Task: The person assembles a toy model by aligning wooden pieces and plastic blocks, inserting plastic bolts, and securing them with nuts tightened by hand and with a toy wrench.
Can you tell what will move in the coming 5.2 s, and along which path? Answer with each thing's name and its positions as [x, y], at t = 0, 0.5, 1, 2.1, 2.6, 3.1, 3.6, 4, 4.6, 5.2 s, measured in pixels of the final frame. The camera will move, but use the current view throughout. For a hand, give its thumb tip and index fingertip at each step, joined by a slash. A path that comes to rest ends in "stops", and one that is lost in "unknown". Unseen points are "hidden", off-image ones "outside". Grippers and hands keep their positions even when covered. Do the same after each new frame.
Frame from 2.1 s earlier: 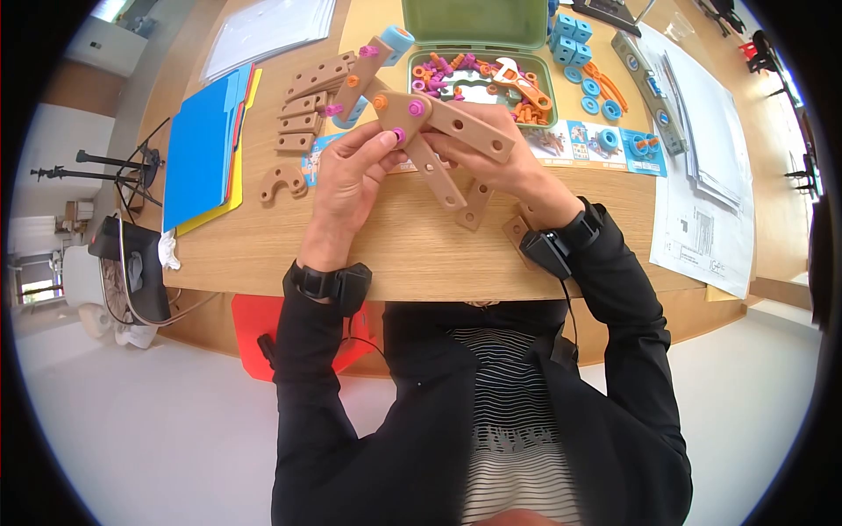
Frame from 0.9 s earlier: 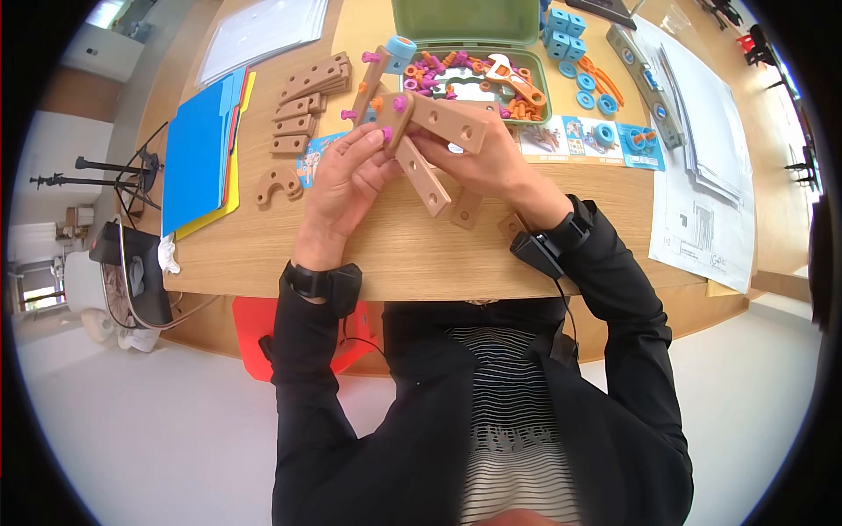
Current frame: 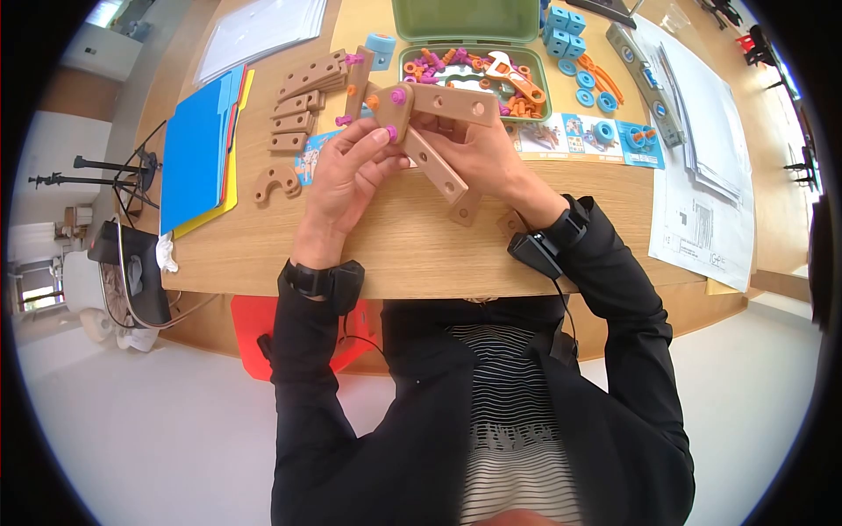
wooden toy model with bolts and blue wheels: [391, 109] [394, 107] [392, 106] [392, 105] [394, 108] [404, 112] [380, 100] [397, 108] [410, 114] [412, 116]
left hand: [378, 133]/[387, 125] [389, 132]/[395, 122] [387, 133]/[394, 123] [383, 132]/[393, 117] [384, 136]/[397, 119] [392, 142]/[401, 123] [374, 126]/[380, 111] [390, 136]/[386, 118] [404, 147]/[400, 121] [404, 151]/[400, 127]
right hand: [414, 134]/[406, 114] [409, 129]/[406, 116] [410, 123]/[406, 114] [422, 121]/[410, 115] [419, 120]/[405, 119] [427, 114]/[409, 131] [430, 140]/[440, 151] [413, 146]/[407, 124] [417, 144]/[423, 132] [422, 152]/[419, 136]

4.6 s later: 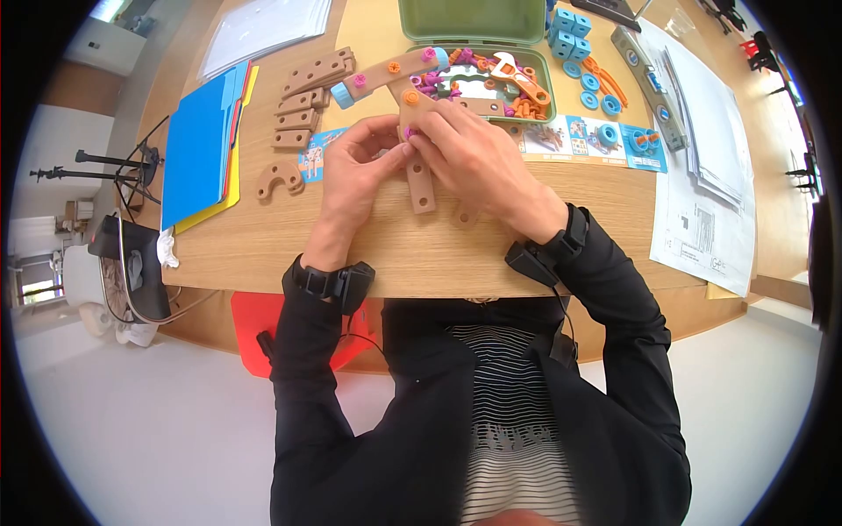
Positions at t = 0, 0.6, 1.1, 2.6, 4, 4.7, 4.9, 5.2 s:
wooden toy model with bolts and blue wheels: [416, 113] [417, 115] [417, 116] [394, 119] [379, 106] stops
short wooden plank: [467, 216] [467, 216] [467, 216] [467, 216] [410, 149] stops
left hand: [408, 146]/[405, 120] [408, 150]/[405, 126] [408, 150]/[405, 126] [393, 127]/[410, 121] [376, 114]/[396, 104] [391, 126]/[394, 114] stops
right hand: [422, 143]/[428, 131] [427, 151]/[424, 135] [430, 145]/[426, 128] [427, 121]/[420, 105] [439, 124]/[418, 142] [430, 124]/[417, 149] [432, 123]/[420, 144] [442, 112]/[419, 140]

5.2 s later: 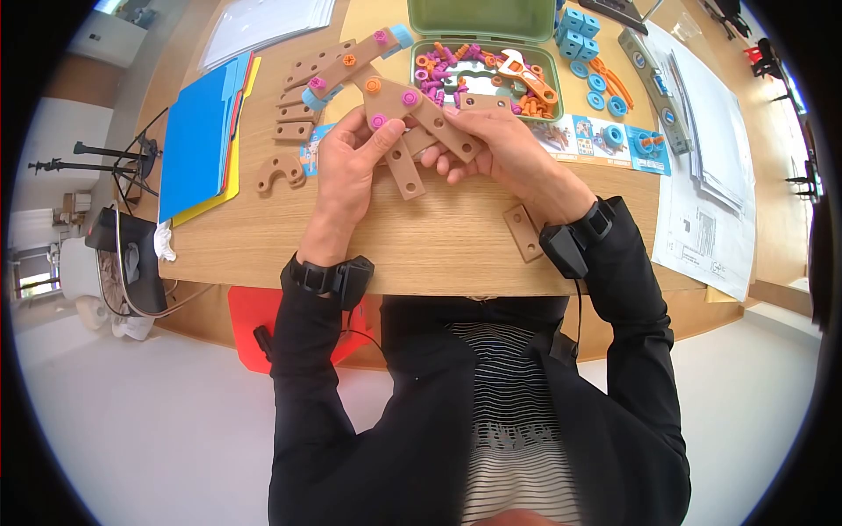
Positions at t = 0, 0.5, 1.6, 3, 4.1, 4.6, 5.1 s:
wooden toy model with bolts and blue wheels: [387, 101] [385, 101] [380, 104] [408, 116] [454, 73] [463, 66] [492, 46]
short wooden plank: [420, 138] [414, 134] [424, 133] [452, 195] stops
long wooden plank: hidden hidden hidden hidden [321, 65] [301, 48] [455, 119]
left hand: [398, 121]/[400, 107] [397, 121]/[398, 106] [386, 123]/[392, 112] [415, 140]/[417, 124] [322, 78]/[319, 55] [298, 59]/[293, 47] [444, 112]/[443, 97]
right hand: [450, 107]/[426, 135] [446, 117]/[424, 133] [458, 103]/[449, 114] [437, 118]/[428, 131] [481, 79]/[464, 95] [490, 74]/[470, 89] [517, 60]/[491, 67]

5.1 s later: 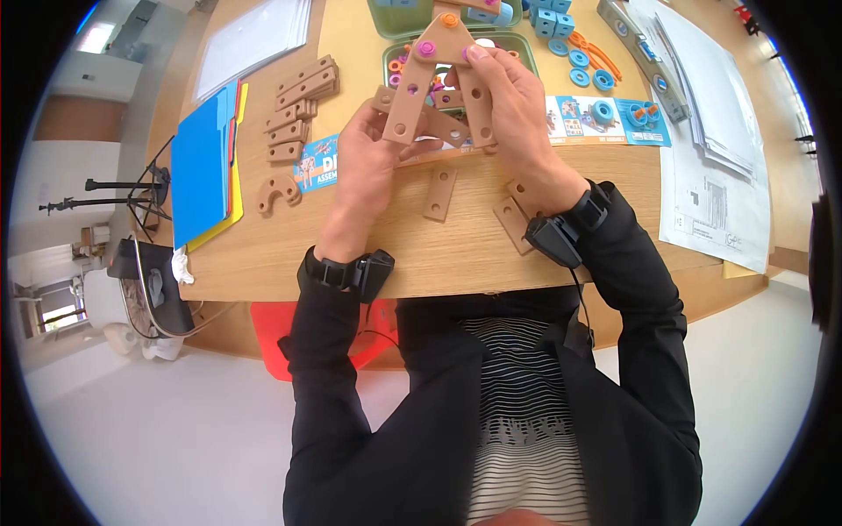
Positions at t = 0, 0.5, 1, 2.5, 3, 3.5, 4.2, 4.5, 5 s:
wooden toy model with bolts and blue wheels: [447, 41] [437, 50] [434, 54] [384, 49] [375, 46] stops
long wooden plank: [428, 120] [432, 106] [434, 108] [403, 89] [397, 86] [403, 82] stops
left hand: [414, 115]/[414, 100] [368, 102]/[417, 87] [376, 105]/[411, 98] [365, 105]/[378, 87] [360, 103]/[376, 87] [371, 104]/[385, 83] stops
right hand: [474, 50]/[453, 62] [464, 58]/[444, 68] [458, 62]/[441, 74] [435, 92]/[437, 59] [445, 80]/[434, 71] [454, 70]/[437, 56] stops

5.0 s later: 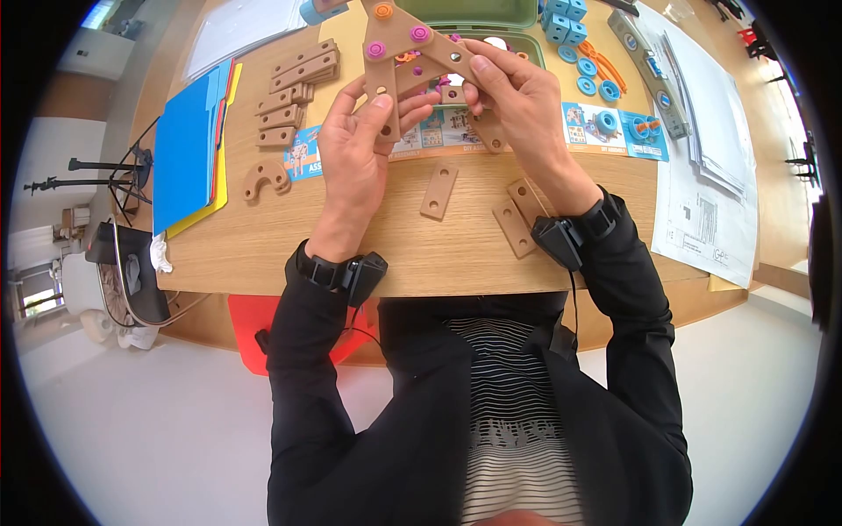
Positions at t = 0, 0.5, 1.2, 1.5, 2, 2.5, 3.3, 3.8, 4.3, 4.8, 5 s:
wooden toy model with bolts and blue wheels: [392, 33] [394, 36] [394, 38] [382, 55] [356, 102] [347, 101] [323, 102] [329, 102] [352, 103] stops
long wooden plank: [417, 71] [420, 75] [422, 77] [417, 92] [402, 127] [397, 123] [376, 112] [383, 115] [404, 127] stops
left hand: [381, 93]/[390, 69] [387, 96]/[405, 76] [395, 101]/[403, 80] [402, 103]/[415, 86] [401, 101]/[406, 100] [393, 99]/[393, 95] [367, 92]/[365, 87] [375, 94]/[375, 88] [398, 105]/[403, 96] [405, 104]/[402, 91] [407, 105]/[404, 92]
right hand: [475, 61]/[458, 48] [477, 60]/[459, 48] [476, 61]/[462, 46] [466, 70]/[448, 54] [437, 101]/[419, 82] [467, 69]/[454, 52] [448, 74]/[434, 53] [448, 78]/[441, 64] [440, 102]/[423, 85] [449, 77]/[427, 62] [434, 102]/[423, 80]

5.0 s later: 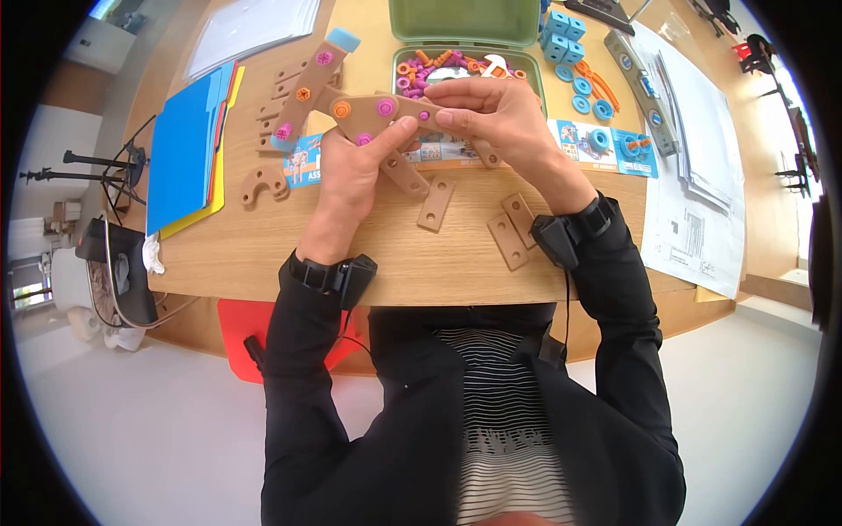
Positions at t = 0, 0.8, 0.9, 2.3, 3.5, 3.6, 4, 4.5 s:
wooden toy model with bolts and blue wheels: [363, 117] [357, 118] [354, 118] [338, 116] [348, 115] stops
purple plastic bolt: [424, 116] [415, 111] [411, 109] [392, 110] [402, 115] stops
purple plastic nut: hidden hidden hidden [420, 91] [402, 115] stops
left hand: [412, 119]/[408, 106] [404, 117]/[402, 104] [399, 116]/[396, 104] [382, 118]/[378, 110] [394, 120]/[395, 113] stops
right hand: [438, 117]/[427, 95] [430, 109]/[418, 92] [428, 99]/[415, 89] [425, 94]/[426, 89] [421, 123]/[412, 112] [422, 122]/[414, 111] stops

